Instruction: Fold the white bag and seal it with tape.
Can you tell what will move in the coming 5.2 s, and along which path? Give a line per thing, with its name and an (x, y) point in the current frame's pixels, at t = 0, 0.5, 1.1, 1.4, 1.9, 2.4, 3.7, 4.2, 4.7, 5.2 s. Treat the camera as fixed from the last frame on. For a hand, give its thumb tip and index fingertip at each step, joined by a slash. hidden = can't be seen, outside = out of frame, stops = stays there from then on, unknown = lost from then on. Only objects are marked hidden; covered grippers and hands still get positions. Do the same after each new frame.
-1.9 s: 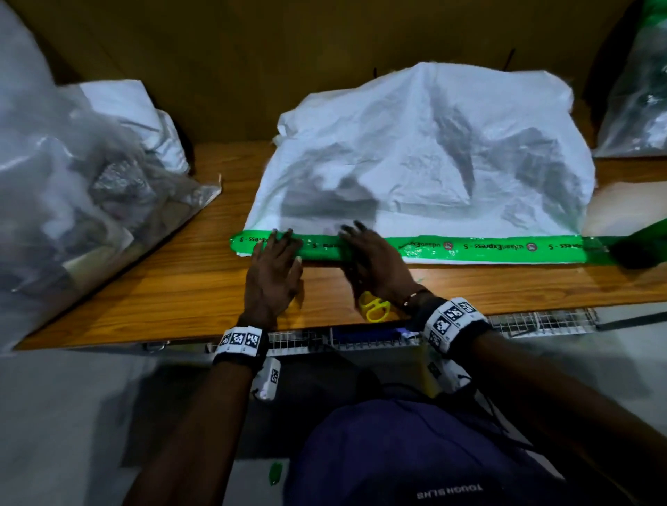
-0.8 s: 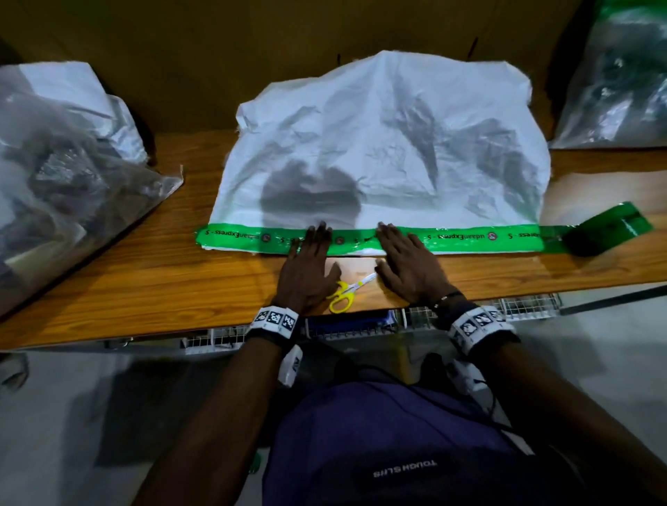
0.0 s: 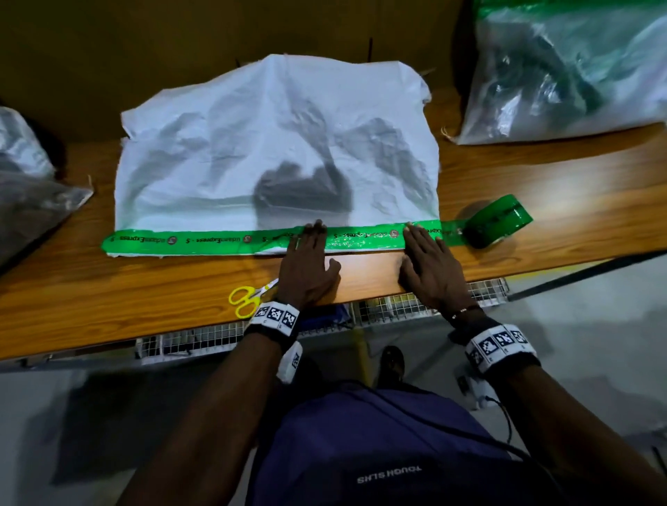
yellow-handled scissors: (253, 296) (253, 296) (253, 296) (253, 296) (273, 281) (295, 290) (478, 272) (477, 279) (467, 270) (462, 263)
left hand: (334, 262)/(323, 229) (329, 267)/(333, 234) (337, 266)/(335, 233) (332, 268)/(330, 234) (278, 279)/(279, 267) (296, 296)/(291, 291) (409, 254)/(412, 244) (437, 244)/(417, 242) stops
right hand: (406, 257)/(408, 231) (402, 256)/(397, 232) (420, 247)/(417, 225) (418, 248)/(418, 226) (382, 280)/(383, 255) (357, 300)/(357, 284) (477, 280)/(476, 287) (481, 283)/(484, 294) (474, 271)/(463, 283) (465, 267)/(463, 281)

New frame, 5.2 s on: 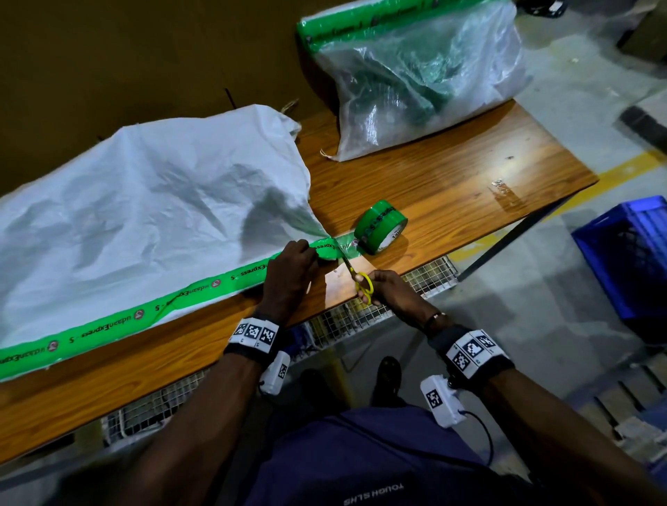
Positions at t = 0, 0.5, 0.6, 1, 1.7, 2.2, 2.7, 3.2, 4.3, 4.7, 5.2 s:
white woven bag: (154, 227) (155, 227) (155, 227) (151, 220) (149, 220) (145, 228) (137, 233) (141, 229) (142, 232) (134, 233) (134, 233)
yellow-handled scissors: (355, 275) (353, 273) (352, 272) (347, 264) (333, 252) (332, 252) (351, 270) stops
left hand: (327, 263)/(310, 268) (321, 262)/(310, 269) (321, 262)/(310, 270) (307, 267)/(299, 271) (303, 283)/(301, 280) (303, 292)/(301, 285) (300, 296)/(303, 284) (273, 315)/(277, 281) (95, 351)/(103, 318) (79, 343)/(86, 323) (51, 345)/(57, 322)
right hand: (358, 278)/(360, 292) (351, 270)/(354, 288) (351, 271)/(353, 287) (348, 266)/(346, 277) (325, 260)/(328, 262) (332, 269)/(332, 265) (316, 290)/(310, 286) (300, 289)/(292, 271) (218, 306)/(211, 291) (169, 320)/(164, 298) (139, 329)/(126, 313)

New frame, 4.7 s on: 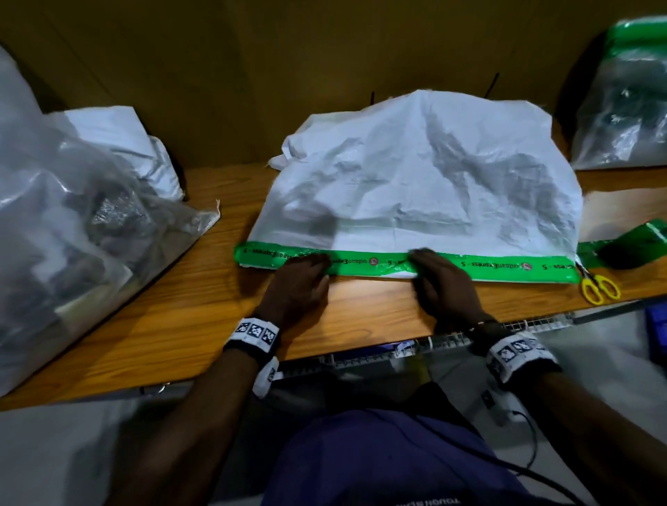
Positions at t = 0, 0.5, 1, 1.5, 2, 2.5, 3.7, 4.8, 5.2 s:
white woven bag: (417, 188) (414, 188) (441, 168) (499, 61) (456, 71) (451, 163) (471, 276) (376, 272) (368, 239)
left hand: (327, 278)/(328, 261) (295, 273)/(304, 254) (331, 237)/(334, 216) (440, 89)/(400, 51) (437, 12)/outside (449, 148)/(407, 44) (434, 318)/(391, 285) (364, 315)/(307, 298) (316, 270)/(266, 244)
right hand: (416, 279)/(407, 257) (378, 280)/(367, 262) (423, 238)/(420, 219) outside outside outside (563, 245)/(564, 219) (409, 253)/(400, 210) (374, 266)/(372, 216)

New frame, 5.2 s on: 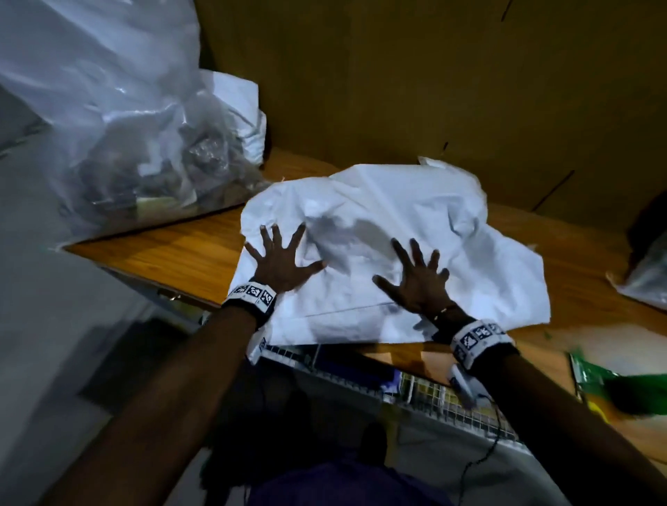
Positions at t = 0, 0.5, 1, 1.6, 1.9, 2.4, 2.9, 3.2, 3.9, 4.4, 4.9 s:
white woven bag: (380, 256) (382, 229) (363, 231) stops
left hand: (325, 259)/(300, 223) (330, 215)/(320, 180) (316, 274)/(322, 247) (277, 267)/(285, 247) (278, 266)/(288, 247) (363, 295)/(379, 279) (382, 304)/(392, 285) (428, 315)/(436, 302) (487, 335)/(483, 319) stops
right hand: (374, 280)/(394, 240) (364, 239)/(398, 217) (346, 277)/(361, 254) (314, 278)/(315, 258) (349, 288)/(347, 266) (388, 303)/(391, 279) (452, 317)/(447, 297) (523, 324)/(518, 313) (511, 334)/(521, 325) (512, 340)/(512, 340) (507, 353)/(495, 338)

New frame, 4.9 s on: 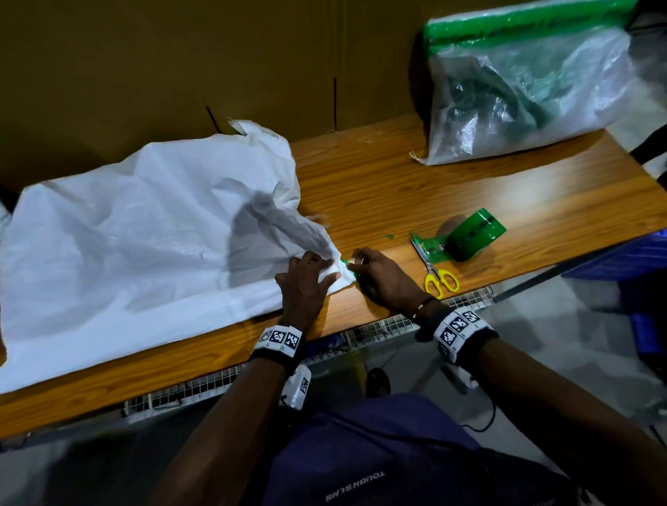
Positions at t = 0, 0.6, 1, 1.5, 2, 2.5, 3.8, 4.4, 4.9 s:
green tape roll: (474, 235) (464, 238) (460, 232) (457, 226) (436, 218) (433, 215) (233, 262) (118, 331) (122, 338)
yellow-handled scissors: (435, 272) (435, 272) (415, 269) (398, 264) (398, 263) (390, 259) stops
left hand: (336, 272)/(331, 262) (382, 271)/(383, 258) (426, 289)/(427, 280) (400, 281)/(406, 274) (397, 270)/(402, 261) (396, 245)/(396, 241) (158, 311)/(160, 315) outside outside
right hand: (361, 275)/(349, 268) (470, 254)/(466, 213) (483, 244)/(461, 214) (478, 238)/(461, 209) (457, 222)/(437, 197) (457, 220)/(428, 192) (229, 297)/(198, 248) (81, 361)/(31, 336) (65, 374)/(36, 353)

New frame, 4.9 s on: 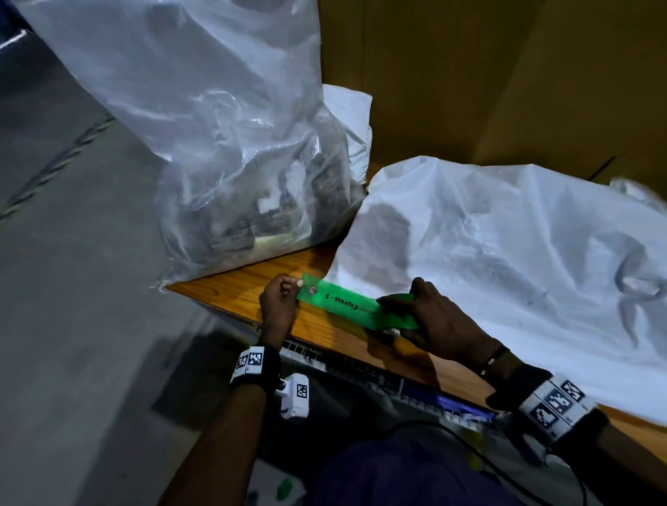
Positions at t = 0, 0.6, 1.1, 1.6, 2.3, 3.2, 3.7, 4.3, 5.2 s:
green tape roll: (400, 313) (396, 310) (402, 314) (402, 317) (428, 326) (458, 338) (492, 350) (533, 366) (598, 386)
left hand: (299, 283)/(298, 287) (318, 285)/(301, 281) (322, 280)/(321, 289) (324, 289)/(314, 283) (372, 344)/(359, 289) (434, 373)/(412, 310) (462, 376)/(438, 315) (494, 389)/(470, 324) (528, 401)/(506, 335)
right hand: (400, 332)/(382, 298) (385, 325)/(380, 294) (389, 329)/(385, 296) (398, 335)/(397, 291) (433, 343)/(421, 296) (463, 363)/(468, 312) (495, 375)/(493, 321) (529, 385)/(531, 329) (611, 411)/(596, 349)

